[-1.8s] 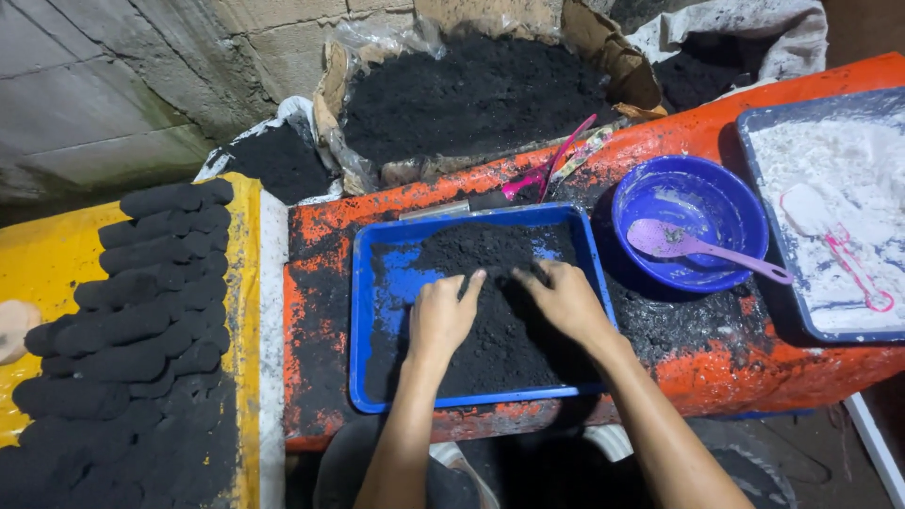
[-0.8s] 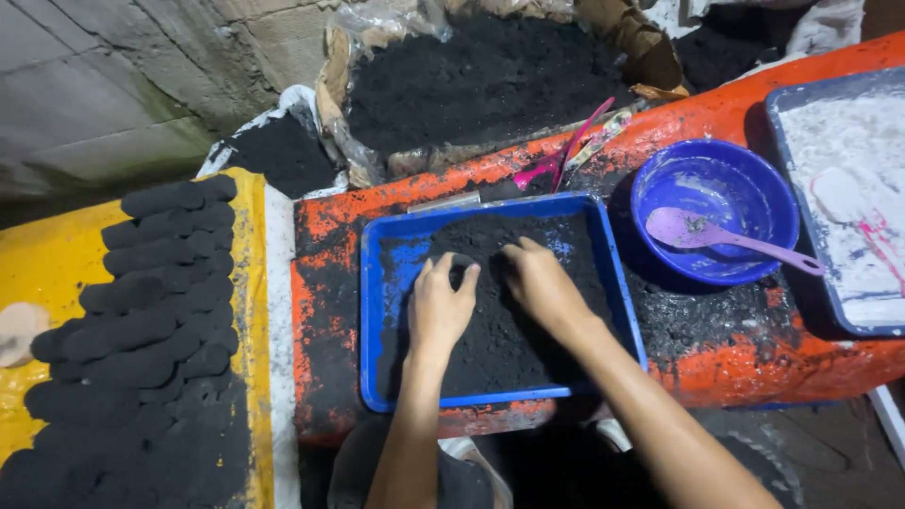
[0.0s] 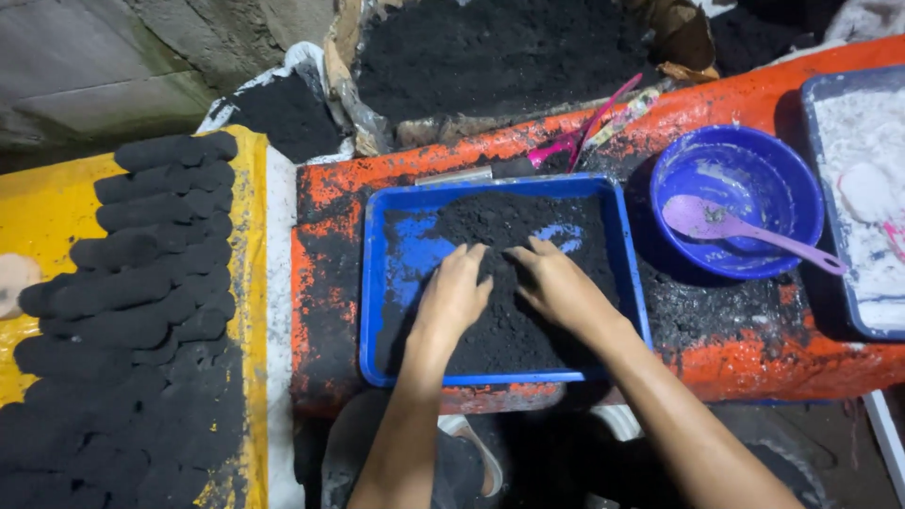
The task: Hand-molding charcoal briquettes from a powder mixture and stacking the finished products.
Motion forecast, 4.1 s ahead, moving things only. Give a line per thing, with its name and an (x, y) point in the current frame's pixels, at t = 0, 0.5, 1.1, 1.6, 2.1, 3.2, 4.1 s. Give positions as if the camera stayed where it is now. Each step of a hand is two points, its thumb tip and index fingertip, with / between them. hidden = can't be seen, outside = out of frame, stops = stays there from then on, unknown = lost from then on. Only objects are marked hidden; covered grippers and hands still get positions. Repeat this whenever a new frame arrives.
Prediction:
black charcoal powder mixture: (505, 283) (510, 285) (520, 270) (524, 294) (531, 346) (510, 275) (515, 288)
left hand: (488, 284)/(482, 251) (485, 253)/(469, 240) (517, 277)/(477, 231) (529, 343)/(510, 283) (513, 403)/(492, 349) (514, 298)/(482, 258) (492, 283)/(483, 260)
right hand: (522, 293)/(511, 252) (562, 258)/(557, 234) (562, 336)/(548, 232) (538, 305)/(524, 258) (572, 407)/(562, 350) (527, 318)/(539, 252) (550, 281)/(548, 255)

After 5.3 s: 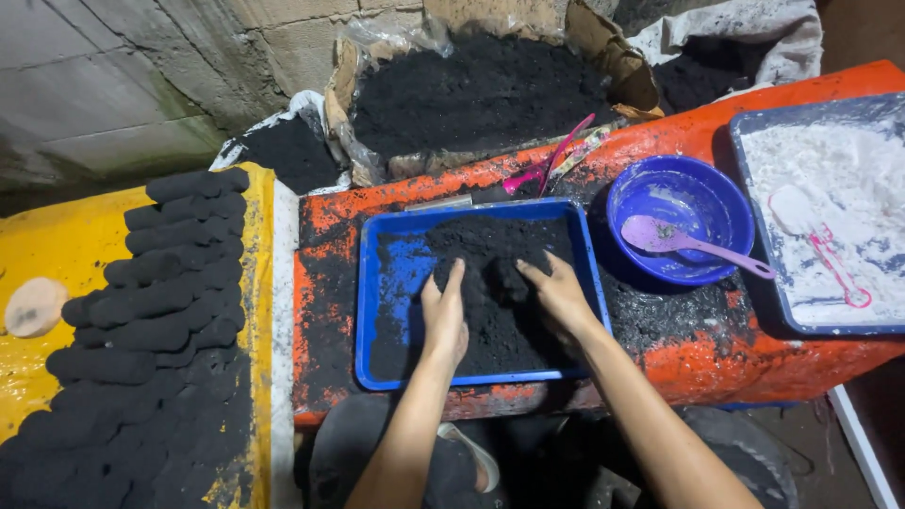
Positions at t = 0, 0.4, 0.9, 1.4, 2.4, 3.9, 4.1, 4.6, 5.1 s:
black charcoal powder mixture: (492, 290) (489, 291) (488, 296) (470, 289) (468, 297) (475, 299) (481, 297) (482, 295) (489, 296)
left hand: (457, 259)/(445, 263) (467, 268)/(458, 258) (458, 273)/(455, 283) (436, 263)/(435, 257) (444, 276)/(440, 266) (466, 299)/(465, 283) (467, 289)/(461, 284) (471, 284)/(464, 288) (474, 304)/(471, 281)
right hand: (515, 266)/(520, 256) (505, 277)/(511, 261) (508, 282)/(513, 243) (496, 307)/(475, 279) (502, 314)/(477, 287) (497, 299)/(480, 268) (505, 284)/(496, 260) (504, 280)/(502, 270) (516, 290)/(510, 261)

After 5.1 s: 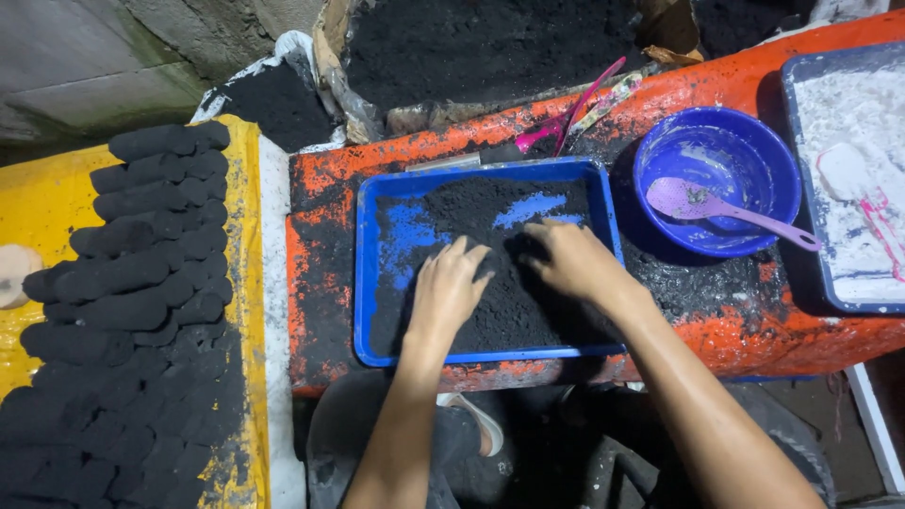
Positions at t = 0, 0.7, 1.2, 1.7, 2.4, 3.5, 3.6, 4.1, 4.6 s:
black charcoal powder mixture: (502, 269) (501, 267) (507, 269) (508, 266) (519, 265) (468, 272) (472, 270) (500, 274) (496, 274)
left hand: (485, 276)/(483, 251) (484, 244)/(471, 250) (483, 252)/(473, 238) (482, 259)/(451, 220) (483, 253)/(477, 222) (450, 235)/(419, 211) (446, 246)/(424, 221) (473, 271)/(472, 245) (458, 242)/(448, 258)
right hand: (532, 263)/(527, 231) (542, 313)/(529, 241) (537, 248)/(537, 237) (562, 237)/(562, 222) (560, 252)/(555, 218) (467, 264)/(460, 238) (480, 278)/(468, 254) (555, 256)/(541, 228) (558, 242)/(550, 221)

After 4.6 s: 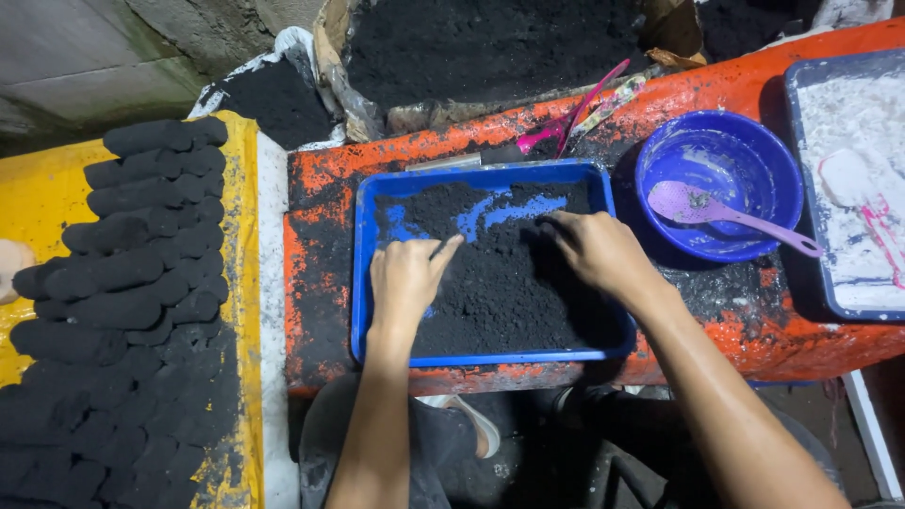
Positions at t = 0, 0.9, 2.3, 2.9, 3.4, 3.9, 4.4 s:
black charcoal powder mixture: (495, 276) (483, 255) (516, 280) (489, 282) (506, 273) (514, 260) (527, 268)
left hand: (457, 243)/(447, 259) (485, 231)/(475, 204) (473, 269)/(468, 256) (474, 282)/(467, 284) (485, 263)/(467, 264) (530, 294)/(505, 245) (505, 277)/(518, 244)
right hand: (559, 244)/(550, 223) (491, 268)/(485, 196) (564, 249)/(557, 233) (500, 323)/(470, 246) (511, 247)/(513, 250) (527, 247)/(523, 213) (565, 261)/(552, 219)

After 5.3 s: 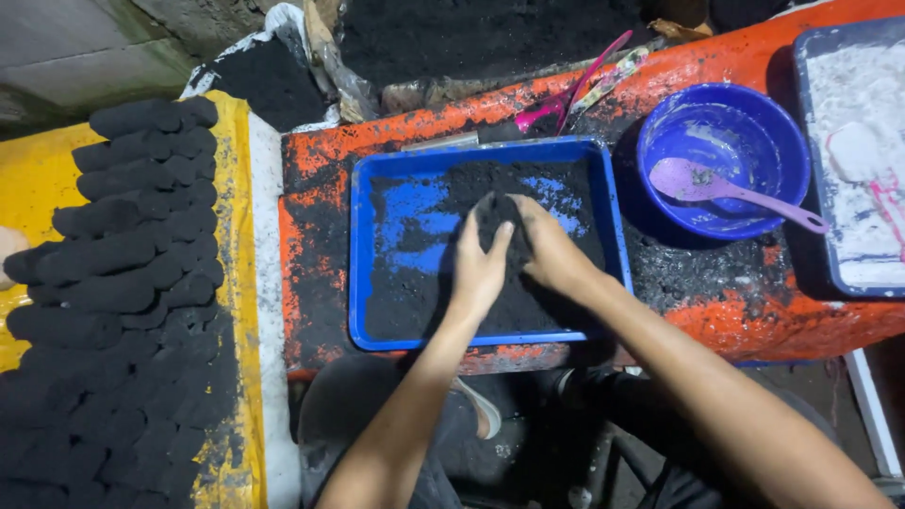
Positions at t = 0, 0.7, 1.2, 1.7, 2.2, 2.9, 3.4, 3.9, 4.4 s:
black charcoal powder mixture: (499, 238) (503, 247) (510, 251) (505, 255) (494, 253) (498, 257) (486, 228) (485, 224) (490, 245)
left hand: (509, 225)/(490, 199) (478, 205)/(483, 216) (498, 221)/(495, 247) (491, 238)/(478, 207) (499, 316)/(474, 260) (513, 283)/(463, 252) (517, 251)/(475, 222) (498, 245)/(469, 217) (464, 248)/(451, 225)
right hand: (519, 263)/(502, 196) (515, 223)/(523, 219) (540, 227)/(532, 218) (539, 245)/(535, 216) (545, 306)/(538, 257) (506, 312)/(521, 224) (483, 285)/(502, 198) (496, 282)/(501, 203) (511, 252)/(511, 224)

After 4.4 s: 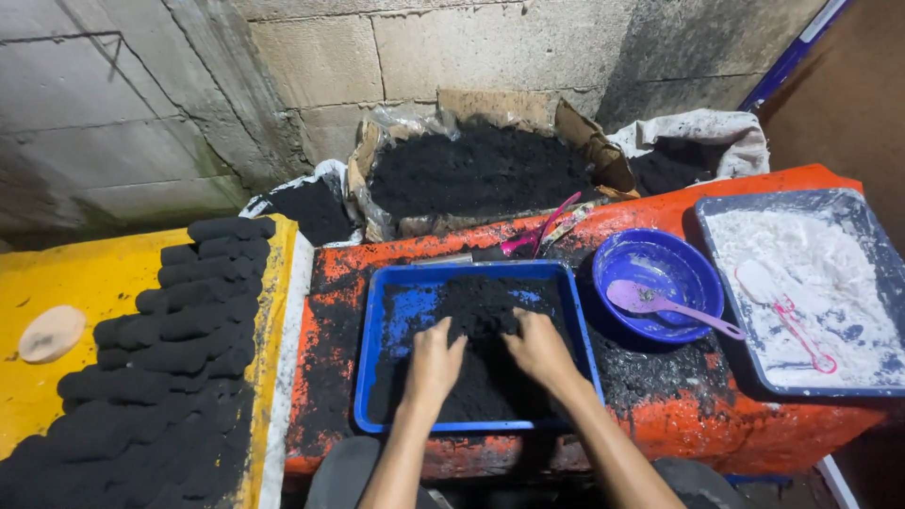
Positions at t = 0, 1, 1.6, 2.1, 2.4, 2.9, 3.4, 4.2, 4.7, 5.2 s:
left hand: (465, 341)/(455, 323) (486, 334)/(469, 315) (486, 346)/(445, 292) (490, 323)/(455, 304) (462, 312)/(442, 318) (469, 326)/(464, 306) (466, 325)/(460, 319) (468, 328)/(456, 332) (468, 345)/(461, 337) (468, 329)/(462, 337)
right hand: (502, 344)/(501, 323) (489, 343)/(495, 311) (535, 404)/(525, 305) (478, 359)/(495, 315) (485, 334)/(501, 307) (506, 307)/(520, 295) (515, 325)/(513, 313) (528, 388)/(508, 327) (495, 378)/(484, 333) (502, 339)/(507, 324)

